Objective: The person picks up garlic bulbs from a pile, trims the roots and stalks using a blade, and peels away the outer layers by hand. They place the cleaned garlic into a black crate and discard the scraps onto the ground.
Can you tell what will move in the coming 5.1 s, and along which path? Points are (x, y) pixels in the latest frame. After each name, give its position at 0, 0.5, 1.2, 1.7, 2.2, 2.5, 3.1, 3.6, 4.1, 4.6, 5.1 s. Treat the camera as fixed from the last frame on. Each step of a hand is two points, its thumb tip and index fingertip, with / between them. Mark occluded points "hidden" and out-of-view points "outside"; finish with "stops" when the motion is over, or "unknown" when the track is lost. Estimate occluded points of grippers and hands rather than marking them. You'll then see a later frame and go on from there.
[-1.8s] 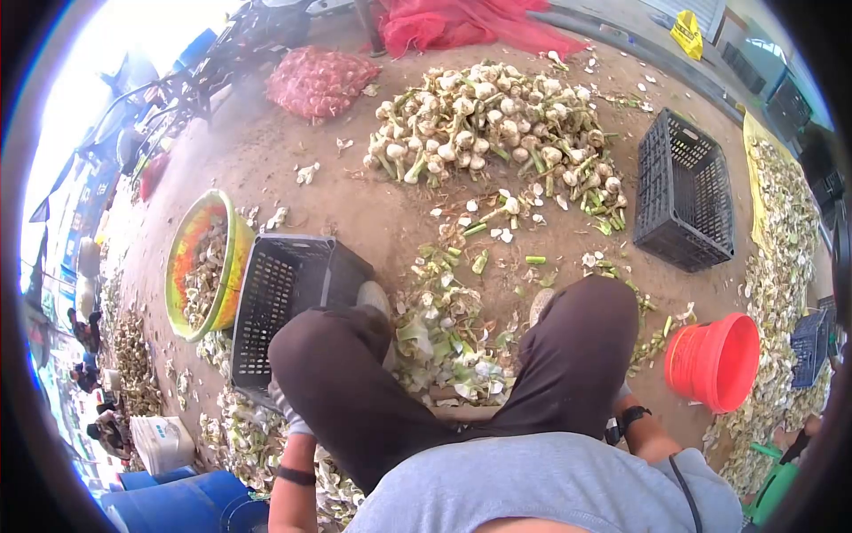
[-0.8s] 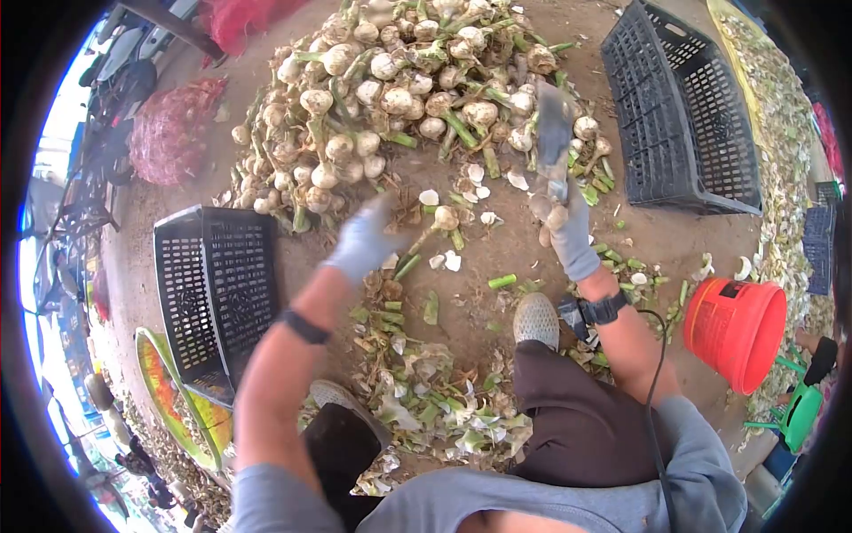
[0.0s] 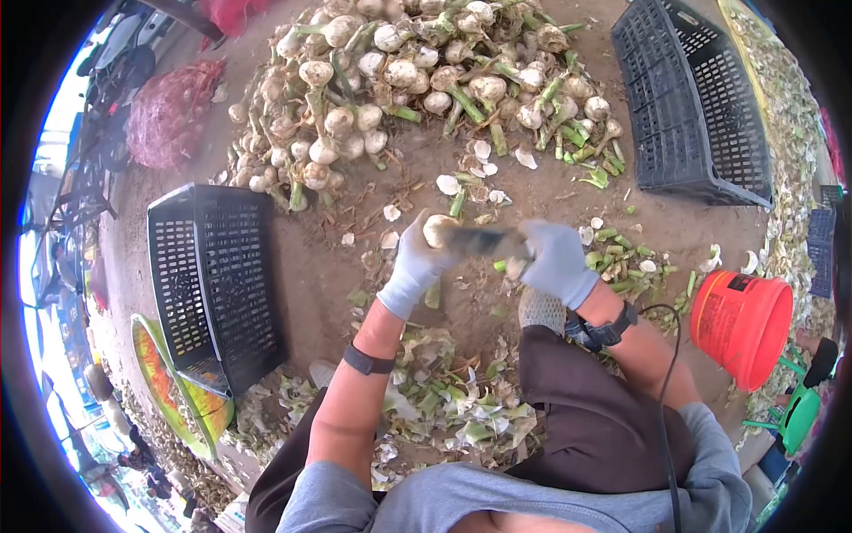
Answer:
wide-bladed knife: (482, 241) (442, 270) (521, 216) (546, 211) (531, 215) (450, 259) (523, 200) (524, 212) (491, 228) (513, 232) (427, 281)
garlic bulb with stalk: (438, 231) (452, 237) (429, 236) (432, 326) stops
garlic bulb with stalk: hidden hidden hidden (320, 176) (413, 228) (444, 228) (465, 248) hidden hidden hidden (490, 387)
small garlic bulb with stalk: hidden hidden hidden hidden hidden hidden hidden (412, 265) (459, 287) hidden hidden
garlic bulb with stalk: hidden hidden hidden hidden (315, 298) (315, 298) (315, 298) (315, 298) (315, 298) (318, 283) (437, 247)
left hand: (468, 248)/(449, 221) (470, 250)/(462, 232) (445, 244)/(421, 214) (328, 183)/(310, 168) (420, 241)/(406, 214) (459, 239)/(431, 205) (489, 275)/(477, 235) (435, 282)/(409, 254) (463, 291)/(465, 273) (334, 280)/(315, 280) (464, 261)/(439, 229)
right hand: (510, 257)/(523, 239) (490, 262)/(493, 253) (508, 257)/(522, 250) (531, 248)/(537, 246) (519, 256)/(524, 250) (492, 264)/(502, 252) (525, 228)/(541, 228) (519, 251)/(524, 246) (508, 275)/(514, 258) (523, 262)/(527, 257) (484, 272)/(481, 262)

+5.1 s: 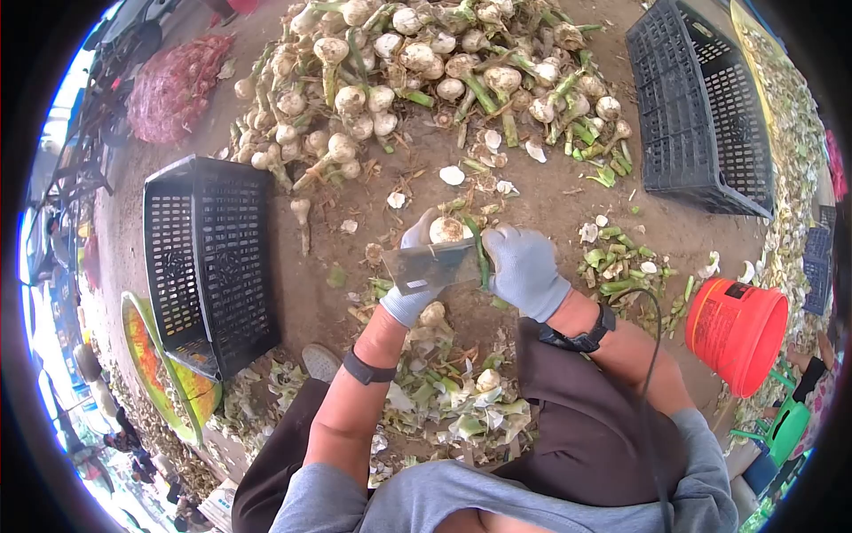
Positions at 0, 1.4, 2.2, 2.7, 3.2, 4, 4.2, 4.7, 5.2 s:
wide-bladed knife: (434, 265) (532, 212) (452, 255) (531, 211) (536, 211) (473, 231) (471, 250) (456, 257) (524, 219)
garlic bulb with stalk: (301, 208) (299, 209) (465, 220) (447, 229) (478, 254) stops
garlic bulb with stalk: (342, 147) (342, 147) (342, 147) (342, 147) (334, 147) (457, 206) (465, 217) (474, 222) (463, 217)
left hand: (474, 247)/(450, 213) (313, 213)/(287, 217) (486, 236)/(467, 216) (474, 239)/(451, 206) (354, 190)/(355, 168) (460, 235)/(465, 194) (481, 238)/(476, 194) (491, 236)/(481, 206) (475, 225)/(469, 200)
right hand: (492, 260)/(491, 249) (524, 248)/(534, 250) (494, 258)/(504, 240) (523, 251)/(533, 246) (531, 248)/(538, 243) (508, 256)/(511, 238) (514, 265)/(521, 245) (504, 254)/(514, 242) (527, 250)/(539, 244)

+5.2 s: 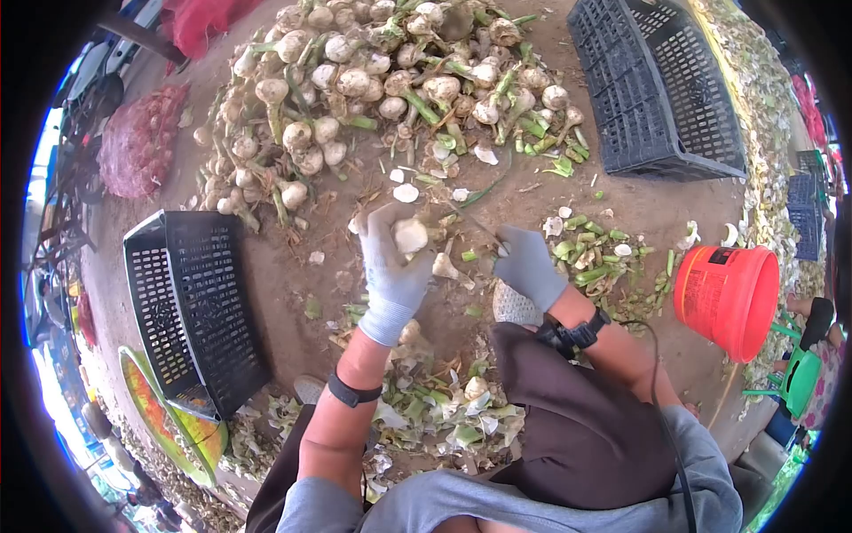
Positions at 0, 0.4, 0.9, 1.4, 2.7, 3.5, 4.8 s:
wide-bladed knife: (477, 227) (505, 218) (482, 210) (421, 253) (505, 210) (382, 285) (498, 207)
garlic bulb with stalk: (410, 236) (455, 267) stops
garlic bulb with stalk: (294, 195) (294, 195) (368, 211) (424, 222) (472, 329) stops
garlic bulb with stalk: hidden hidden hidden hidden (334, 255) (393, 232) (379, 307)
left hand: (421, 242)/(409, 219) (395, 253)/(374, 207) (380, 221)/(368, 196) (447, 249)/(427, 211) (334, 267)/(297, 266) (419, 248)/(389, 206) (364, 252)/(334, 225)
right hand: (485, 256)/(497, 248) (494, 255)/(502, 250) (482, 252)/(491, 242) (468, 243)/(473, 223) (497, 252)/(504, 248) (434, 268)/(435, 247) (496, 251)/(503, 248)

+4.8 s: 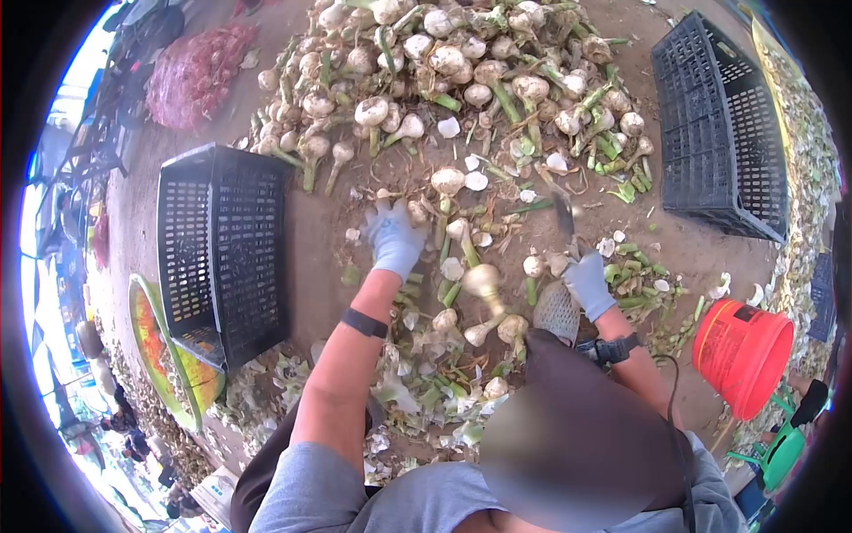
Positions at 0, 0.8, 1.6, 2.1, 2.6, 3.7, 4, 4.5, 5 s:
wide-bladed knife: (563, 217) (479, 254) (573, 231) (556, 220) (482, 256) (561, 226) (498, 231) (530, 229) (558, 228)
garlic bulb with stalk: (414, 213) (491, 219) (522, 288) (551, 231) stops
garlic bulb with stalk: (363, 225) (363, 225) (363, 225) (397, 216) (507, 220) (500, 283) stops
garlic bulb with stalk: (447, 180) (447, 180) (447, 180) (447, 180) (447, 180) (448, 184) (473, 196) (497, 259) (520, 293)
left hand: (423, 230)/(397, 197) (516, 243)/(497, 206) (533, 311)/(528, 256) (413, 219)/(386, 203) (523, 248)/(506, 207) (450, 204)/(428, 172) (494, 221)/(473, 178) (514, 282)/(520, 218) (484, 245)/(482, 186)
right hand: (554, 259)/(559, 258) (534, 253)/(536, 244) (557, 266)/(565, 259) (538, 254)/(545, 240) (529, 260)/(537, 247) (550, 259)/(549, 242) (537, 245)/(551, 236) (549, 237)/(556, 226) (548, 267)/(550, 253)

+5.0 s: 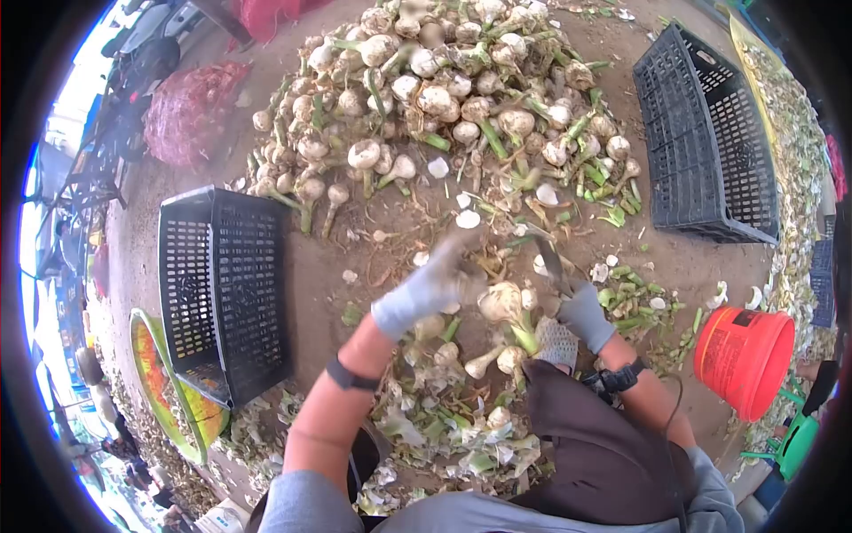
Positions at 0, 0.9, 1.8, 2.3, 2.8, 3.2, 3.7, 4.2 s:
wide-bladed knife: (550, 260) (474, 278) (558, 255) (507, 257) (479, 275) (526, 244) (559, 251) (552, 231)
garlic bulb with stalk: (363, 153) (490, 244) (507, 302) hidden hidden hidden hidden hidden
garlic bulb with stalk: hidden (425, 216) (425, 216) (469, 233) (498, 246) (461, 263) (502, 271) (502, 271)
garlic bulb with stalk: hidden (419, 173) (419, 173) (419, 173) (419, 173) (419, 173) (419, 173) (427, 196)
left hand: (478, 284)/(473, 226) (513, 263)/(496, 231) (466, 258)/(431, 211) (491, 257)/(475, 216) (510, 281)/(503, 243) (475, 283)/(453, 238) (458, 211)/(425, 206) (438, 216)/(428, 182)
right hand: (542, 299)/(544, 284) (522, 281)/(527, 265) (543, 292)/(545, 282) (531, 285)/(542, 270) (524, 274)/(532, 259) (531, 285)/(535, 275) (546, 280)/(549, 271) (538, 269)/(544, 268)

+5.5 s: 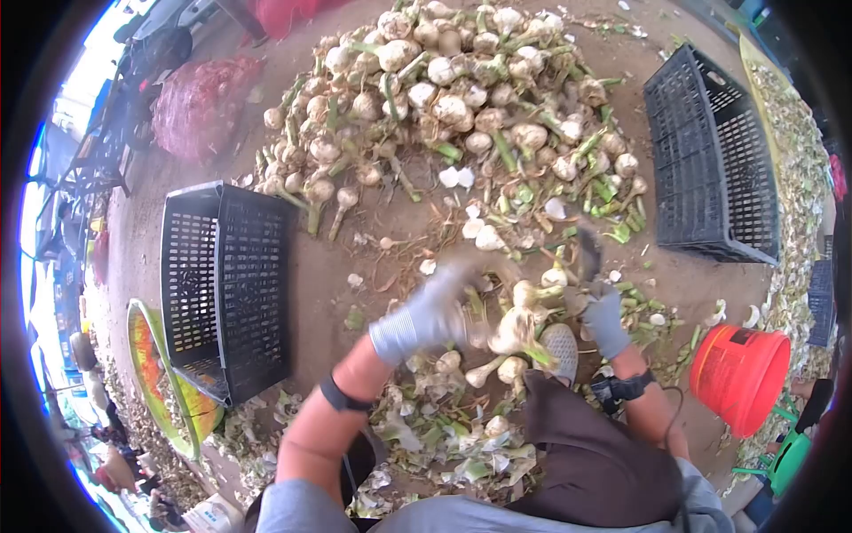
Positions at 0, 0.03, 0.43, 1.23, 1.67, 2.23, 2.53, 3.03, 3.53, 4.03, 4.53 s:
wide-bladed knife: (588, 256) (592, 256) (569, 245) (568, 228) (576, 259) (570, 249) (564, 258) (559, 260) (517, 276) (516, 254) hidden
garlic bulb with stalk: (515, 329) (434, 296) (434, 296) (434, 296) (434, 296) (434, 296) (434, 296) (434, 296) hidden hidden hidden
garlic bulb with stalk: (346, 197) (346, 197) (388, 215) (519, 285) (513, 312) (533, 291) (533, 291) (533, 291) hidden hidden hidden
garlic bulb with stalk: hidden hidden hidden hidden hidden (409, 168) (405, 228) (403, 246) (440, 250) (489, 305) (470, 319)
left hand: (494, 328)/(499, 270) (452, 286)/(446, 241) (382, 229)/(382, 200) (547, 316)/(549, 275) (541, 331)/(528, 282) (404, 192)/(392, 172) (413, 240)/(410, 209) (413, 243)/(386, 237) (455, 274)/(443, 225) (515, 324)/(507, 282) (490, 342)/(468, 295)
right hand: (570, 289)/(574, 294) (568, 290)/(572, 292) (553, 288)/(559, 280) (574, 265)/(579, 259) (556, 285)/(562, 278) (554, 284)/(559, 278) (548, 297)/(555, 287) (546, 303)/(550, 293) (533, 306)/(547, 302) (531, 292)/(536, 281) (527, 311)/(539, 304)

